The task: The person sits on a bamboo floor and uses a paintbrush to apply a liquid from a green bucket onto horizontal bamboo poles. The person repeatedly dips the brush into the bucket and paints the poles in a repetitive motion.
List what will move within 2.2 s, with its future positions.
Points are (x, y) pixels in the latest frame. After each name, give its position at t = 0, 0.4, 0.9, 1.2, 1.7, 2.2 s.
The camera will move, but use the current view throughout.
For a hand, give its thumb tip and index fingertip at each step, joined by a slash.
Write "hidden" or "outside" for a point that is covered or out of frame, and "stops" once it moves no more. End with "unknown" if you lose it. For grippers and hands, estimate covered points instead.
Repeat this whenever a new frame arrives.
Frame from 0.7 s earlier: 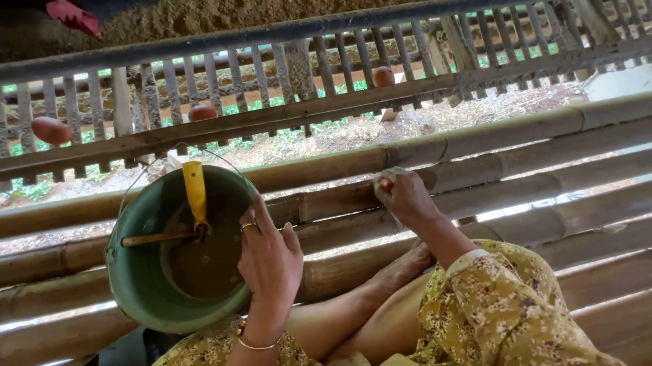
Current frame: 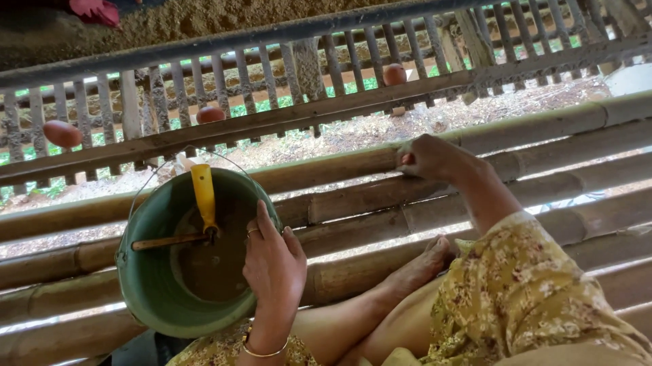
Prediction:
paintbrush with orange handle: (406, 161) (401, 164) (391, 173) (405, 204) (375, 220) (342, 228)
right hand: (404, 173)/(404, 181) (394, 171)/(396, 173) (389, 173)/(391, 171) (405, 206)/(408, 201) (379, 223)/(383, 226) (343, 242)/(338, 237)

